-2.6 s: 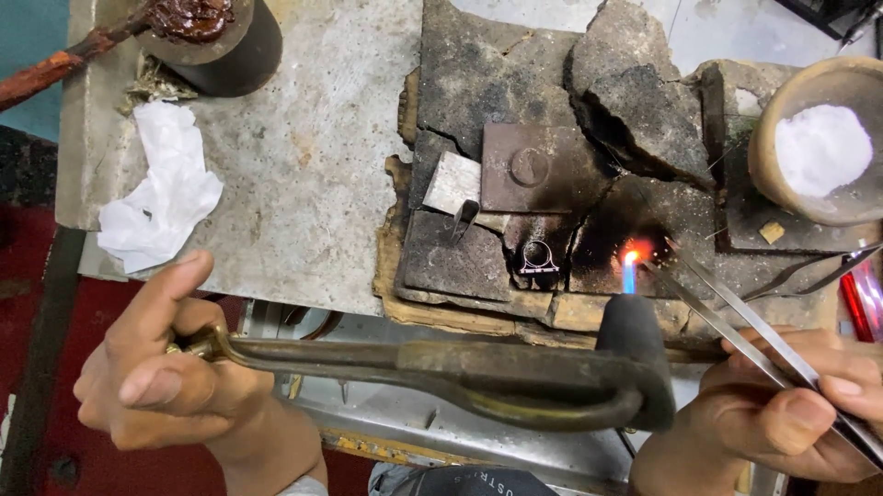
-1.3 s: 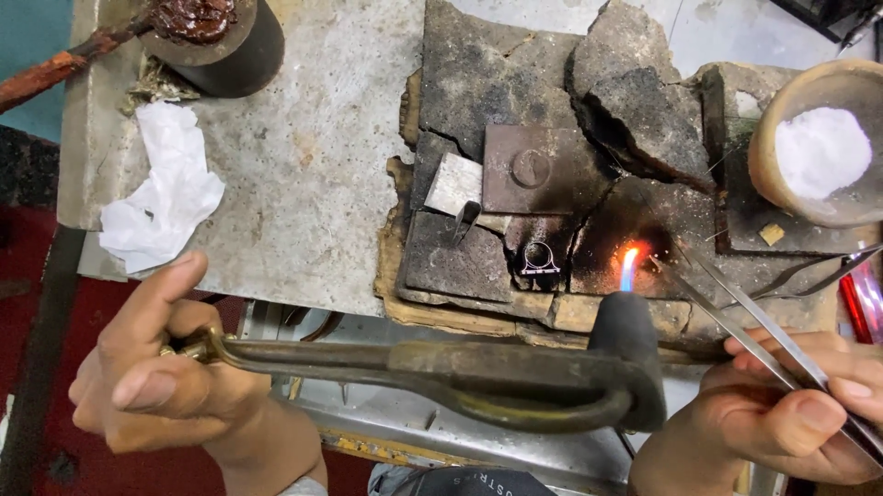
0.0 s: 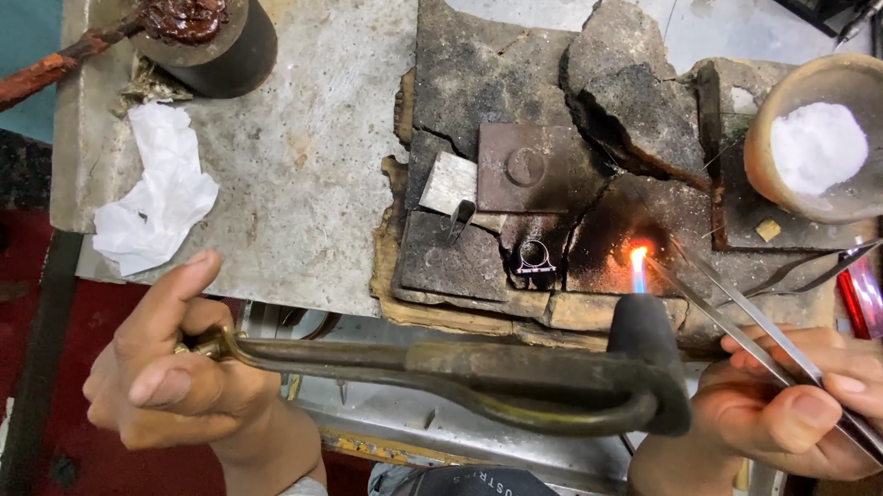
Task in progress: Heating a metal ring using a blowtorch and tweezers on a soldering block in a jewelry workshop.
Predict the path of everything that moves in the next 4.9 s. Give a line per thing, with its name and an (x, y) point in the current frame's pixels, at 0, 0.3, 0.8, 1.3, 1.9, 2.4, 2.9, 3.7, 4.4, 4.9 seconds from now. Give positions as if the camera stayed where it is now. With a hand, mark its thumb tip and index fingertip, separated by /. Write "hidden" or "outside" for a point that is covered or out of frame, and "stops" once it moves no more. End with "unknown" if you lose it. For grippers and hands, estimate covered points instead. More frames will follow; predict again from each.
brass blowtorch: (479, 365) (479, 367) (479, 380) (476, 375) (479, 372) (475, 365) (472, 363) (471, 363) (466, 366) (434, 373)
left hand: (128, 359)/(200, 264) (122, 365)/(194, 265) (127, 366)/(192, 268) (122, 379)/(193, 263) (124, 375)/(197, 263) (121, 371)/(193, 263) (120, 367)/(194, 265) (116, 368)/(195, 266) (111, 374)/(187, 265) (83, 383)/(165, 278)

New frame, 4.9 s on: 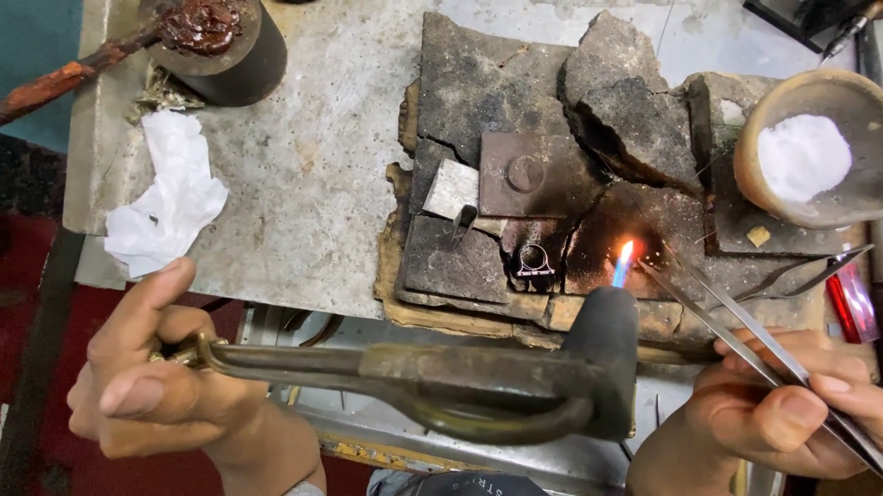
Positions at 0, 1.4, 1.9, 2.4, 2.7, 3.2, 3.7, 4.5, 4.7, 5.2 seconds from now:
brass blowtorch: (435, 372) (279, 402) (229, 349) (259, 355) (262, 356) (297, 361) (360, 345) (390, 358) (368, 354) (375, 348)
long steel tweezers: (764, 350) outside outside outside outside outside (686, 357) (672, 342) (665, 350) (653, 362)
left hand: (100, 375)/(174, 278) (68, 310)/(113, 370) (80, 275)/(114, 380) (45, 347)/(71, 267) (28, 368)/(69, 266) (2, 427)/(76, 292) outside/(80, 302) outside/(75, 319) outside/(62, 319) outside/(81, 307)
right hand: (818, 398)/(822, 379) outside outside outside outside outside (702, 377)/(731, 377) (691, 377)/(716, 372) (687, 379)/(713, 372) (670, 388)/(697, 380)

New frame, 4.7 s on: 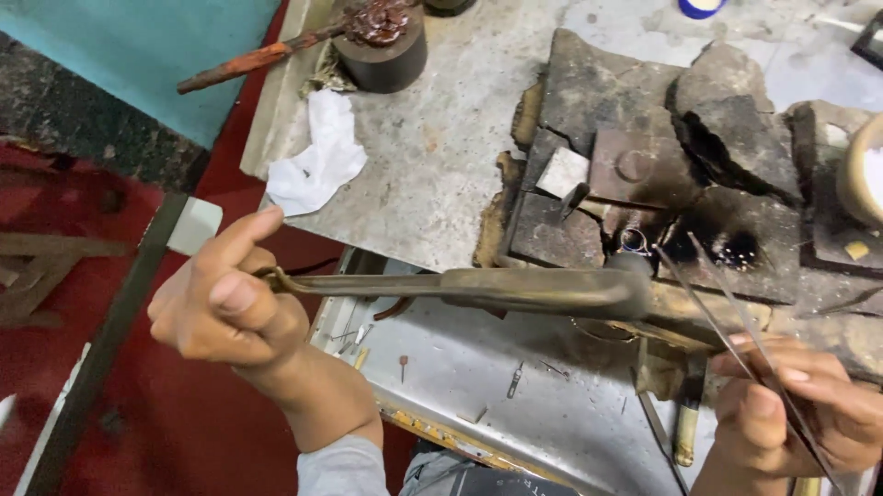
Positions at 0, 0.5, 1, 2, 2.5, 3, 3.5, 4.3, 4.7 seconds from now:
brass blowtorch: (486, 287) (488, 286) (500, 285) (492, 306) (503, 301) (512, 341) (507, 349) (501, 340) (507, 327)
left hand: (210, 275)/(267, 217) (232, 269)/(276, 212) (244, 261)/(288, 209) (225, 280)/(272, 220) (233, 271)/(281, 214) (251, 299)/(287, 228) (263, 306)/(295, 233) (258, 295)/(292, 227) (258, 290)/(296, 225)
right hand: (766, 381)/(795, 377) (748, 386)/(778, 381) (753, 383)/(777, 378) (748, 390)/(772, 377) (750, 388)/(774, 375) (754, 382)/(781, 375) (751, 384)/(778, 373) (748, 386)/(769, 370) (743, 386)/(767, 370)

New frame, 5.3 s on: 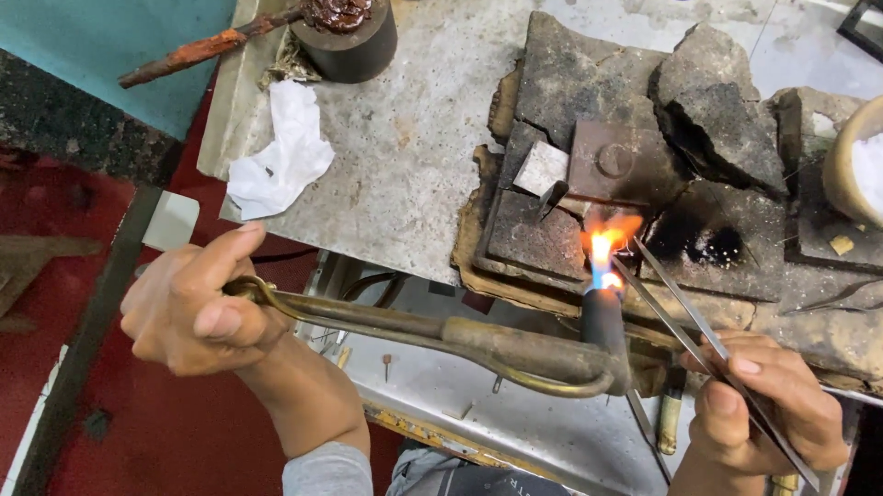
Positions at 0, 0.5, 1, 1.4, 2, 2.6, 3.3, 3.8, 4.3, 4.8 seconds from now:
brass blowtorch: (483, 338) (489, 335) (491, 338) (493, 337) (490, 340) (497, 334) (549, 312) (559, 305) (562, 309) (573, 308)
long steel tweezers: (712, 358) (716, 358) (718, 357) (715, 356) (732, 356) (845, 329) (845, 358) (839, 354) (844, 353) (836, 348)
left hand: (197, 313)/(247, 234) (198, 314)/(249, 233) (199, 313)/(249, 235) (199, 312)/(250, 234) (196, 315)/(248, 234) (236, 292)/(287, 224) (322, 269)/(352, 212) stops
right hand: (724, 384)/(747, 370) (726, 385)/(750, 371) (729, 385)/(752, 374) (727, 384)/(749, 373) (753, 391)/(776, 376) outside/(831, 372) outside (879, 395)/outside outside (880, 397)/outside

